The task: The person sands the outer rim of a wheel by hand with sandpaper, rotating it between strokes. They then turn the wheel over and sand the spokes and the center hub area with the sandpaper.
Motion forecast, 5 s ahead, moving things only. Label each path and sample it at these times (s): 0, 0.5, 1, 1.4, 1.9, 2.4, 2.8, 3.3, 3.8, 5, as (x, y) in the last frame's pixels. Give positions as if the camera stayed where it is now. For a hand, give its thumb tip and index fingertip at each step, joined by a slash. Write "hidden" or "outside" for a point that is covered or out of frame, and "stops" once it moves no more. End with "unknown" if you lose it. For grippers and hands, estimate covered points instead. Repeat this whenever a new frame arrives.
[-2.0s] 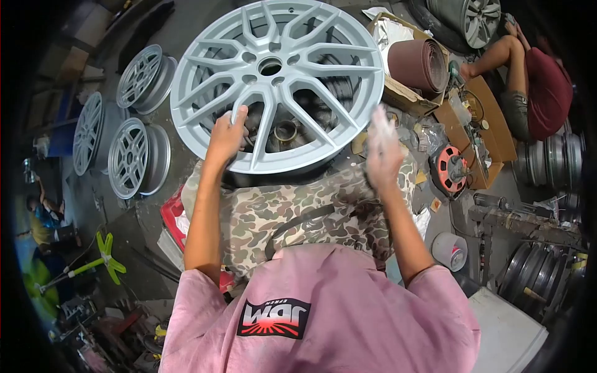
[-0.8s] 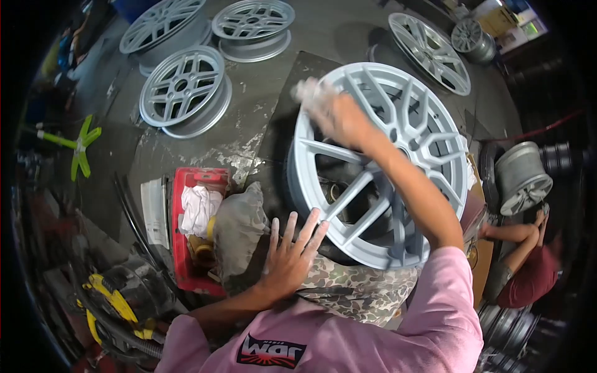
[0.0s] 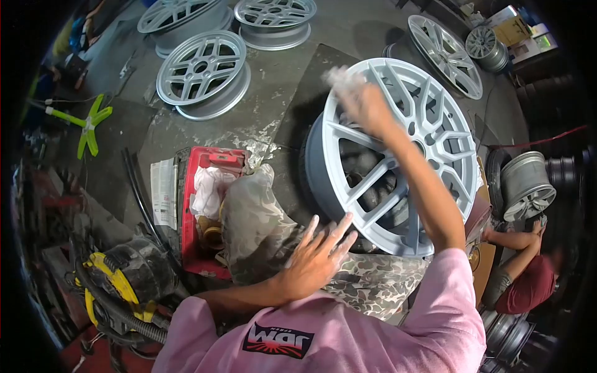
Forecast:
light gray multi-spoke alloy wheel: (403, 154) (407, 160) (405, 156) (402, 155) (401, 153) (439, 181) (428, 170) (422, 170) (433, 180) (416, 166)
small piece of sandpaper: (337, 78) (317, 106) (386, 252) (331, 187) (359, 228) (404, 258) (461, 235) (476, 204) (425, 274) (425, 268)
left hand: (342, 257)/(353, 229) (314, 146)/(317, 146) (340, 80)/(335, 81) (344, 81)/(333, 85) (324, 88)/(318, 95) (373, 249)/(391, 235) (338, 244)/(359, 217) (336, 242)/(351, 209) (377, 275)/(399, 249) (436, 281)/(424, 273)
right hand: (341, 94)/(333, 79) (319, 120)/(314, 106) (380, 271)/(382, 253) (323, 213)/(328, 188) (353, 255)/(356, 236) (400, 270)/(407, 255) (455, 239)/(461, 230) (474, 211)/(476, 201) (424, 279)/(429, 271) (435, 266)/(429, 268)

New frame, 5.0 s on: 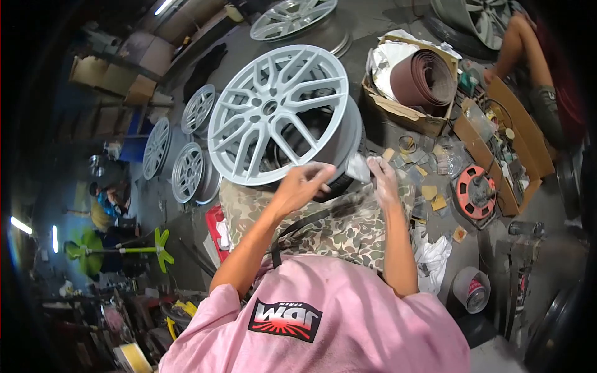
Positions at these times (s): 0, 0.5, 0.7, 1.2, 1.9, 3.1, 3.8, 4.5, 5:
small piece of sandpaper: (357, 168) (299, 160) (286, 152) (273, 141) (273, 130) (290, 155) (271, 142) (272, 137) (294, 167)
left hand: (331, 168)/(332, 172) (294, 171)/(298, 151) (291, 160)/(292, 146) (280, 148)/(276, 134) (279, 140)/(280, 131) (290, 174)/(290, 149) (279, 153)/(275, 135) (282, 152)/(276, 135) (296, 186)/(296, 161)
right hand: (369, 157)/(366, 163) (360, 163)/(353, 169) (351, 164)/(346, 173) (369, 134)/(361, 143) (320, 75)/(328, 82) (319, 78)/(331, 84) (318, 80)/(327, 84) stops

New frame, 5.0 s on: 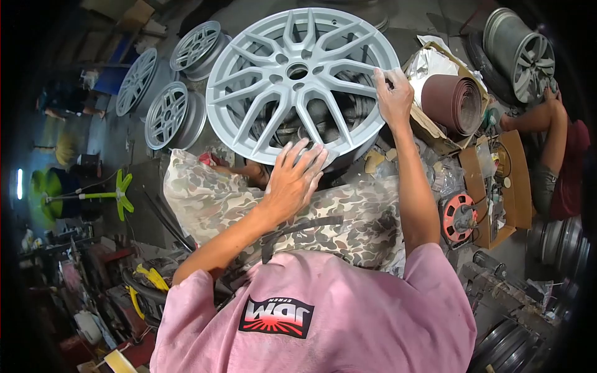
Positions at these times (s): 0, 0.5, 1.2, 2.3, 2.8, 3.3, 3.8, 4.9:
light gray multi-spoke alloy wheel: (300, 82) (300, 82) (300, 81) (299, 82) (298, 81) (298, 81) (320, 90) (318, 90)
small piece of sandpaper: (320, 157) (341, 155) (342, 130) (296, 97) (323, 143) (338, 21) (336, 29) (368, 28)
left hand: (315, 178)/(327, 152) (327, 180)/(343, 154) (340, 149)/(353, 128) (301, 111)/(304, 94) (307, 138)/(310, 148) (262, 60)/(263, 60) (223, 59)/(231, 75) (230, 65)/(228, 77)
right hand: (376, 72)/(381, 79) (376, 73)/(382, 82) (376, 73)/(382, 83) (376, 74)/(379, 82) (335, 132)/(321, 117) (342, 27)/(337, 19) (335, 34)/(333, 30) (370, 34)/(369, 27)

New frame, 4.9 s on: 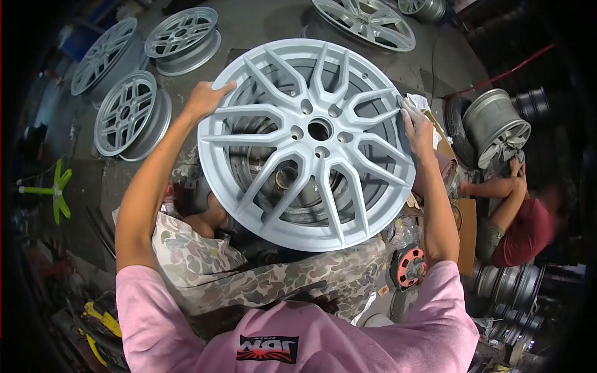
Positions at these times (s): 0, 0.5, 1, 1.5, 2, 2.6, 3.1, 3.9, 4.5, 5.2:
small piece of sandpaper: (404, 104) (347, 48) (323, 85) (315, 84) (279, 64) (269, 93) (249, 109) (226, 148) (290, 145) (300, 151)
left hand: (236, 85)/(222, 95) (234, 85)/(222, 93) (235, 85)/(224, 95) (233, 76)/(224, 97) (232, 75)/(222, 98) (225, 72)/(217, 102) (222, 74)/(232, 88) (234, 102)/(230, 95) (262, 115)/(253, 106) (271, 132)/(251, 102)
right hand: (403, 112)/(403, 101) (345, 51)/(343, 45) (323, 102)/(318, 89) (320, 95)/(315, 83) (282, 76)/(277, 64) (273, 107)/(265, 95) (255, 127)/(246, 111) (236, 174)/(228, 159) (294, 170)/(284, 149) (303, 167)/(296, 150)

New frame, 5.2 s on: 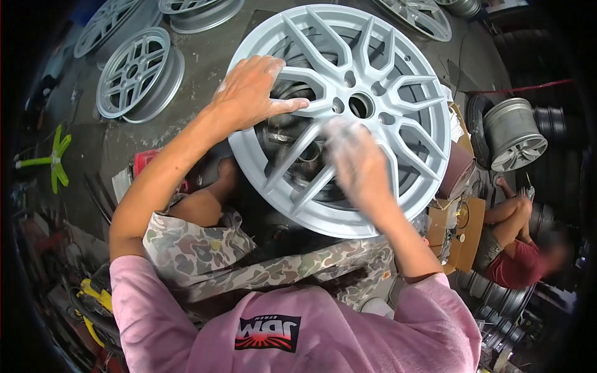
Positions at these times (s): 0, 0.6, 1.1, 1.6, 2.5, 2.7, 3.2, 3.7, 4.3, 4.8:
light gray multi-spoke alloy wheel: (351, 114) (352, 113) (351, 112) (346, 111) (374, 128) (370, 124) (353, 112) (357, 116) (391, 148) (380, 140)
small piece of sandpaper: (334, 131) (334, 166) (278, 214) (383, 226) (376, 241) (440, 198) (385, 24) (212, 110) (403, 226) (415, 243)
left hand: (301, 103)/(277, 64) (299, 97)/(274, 61) (242, 56)/(232, 55) (225, 131)/(234, 158) (320, 293)/(328, 252) (303, 285)/(314, 241) (270, 241)/(254, 191) (274, 245)/(253, 197) (347, 291)/(342, 254) (380, 211)/(386, 149)
right hand: (336, 150)/(330, 129) (341, 186)/(334, 166) (293, 230)/(277, 210) (379, 245)/(384, 227) (367, 254)/(370, 240) (433, 205)/(439, 191) (380, 21)/(381, 21) (221, 133)/(209, 115) (400, 237)/(397, 221) (417, 251)/(423, 237)

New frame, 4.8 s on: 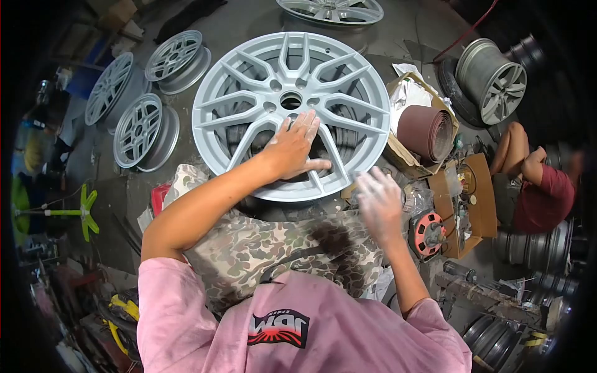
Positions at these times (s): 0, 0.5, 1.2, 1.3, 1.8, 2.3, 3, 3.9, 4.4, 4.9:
light gray multi-spoke alloy wheel: (291, 110) (290, 110) (290, 110) (290, 110) (290, 110) (290, 110) (294, 111) (304, 156) (276, 111) (304, 114)
small piece of sandpaper: (365, 183) (345, 156) (356, 168) (356, 169) (355, 174) (360, 150) (393, 108) (414, 200) (398, 134) (364, 149)
left hand: (327, 168)/(314, 120) (325, 188)/(303, 142) (350, 155)/(343, 161) (348, 156)/(342, 162) (341, 177)/(332, 174) (275, 71)/(274, 69) (226, 79)/(206, 88) (238, 94)/(223, 96) (172, 86)/(167, 91) (241, 78)/(224, 76)
right hand: (370, 190)/(370, 175) (345, 157)/(344, 154) (368, 163)/(368, 170) (367, 166)/(371, 178) (367, 175)/(366, 170) (360, 161)/(359, 165) (391, 103)/(393, 110) (411, 184)/(402, 202) (392, 123)/(386, 134) (365, 154)/(365, 153)

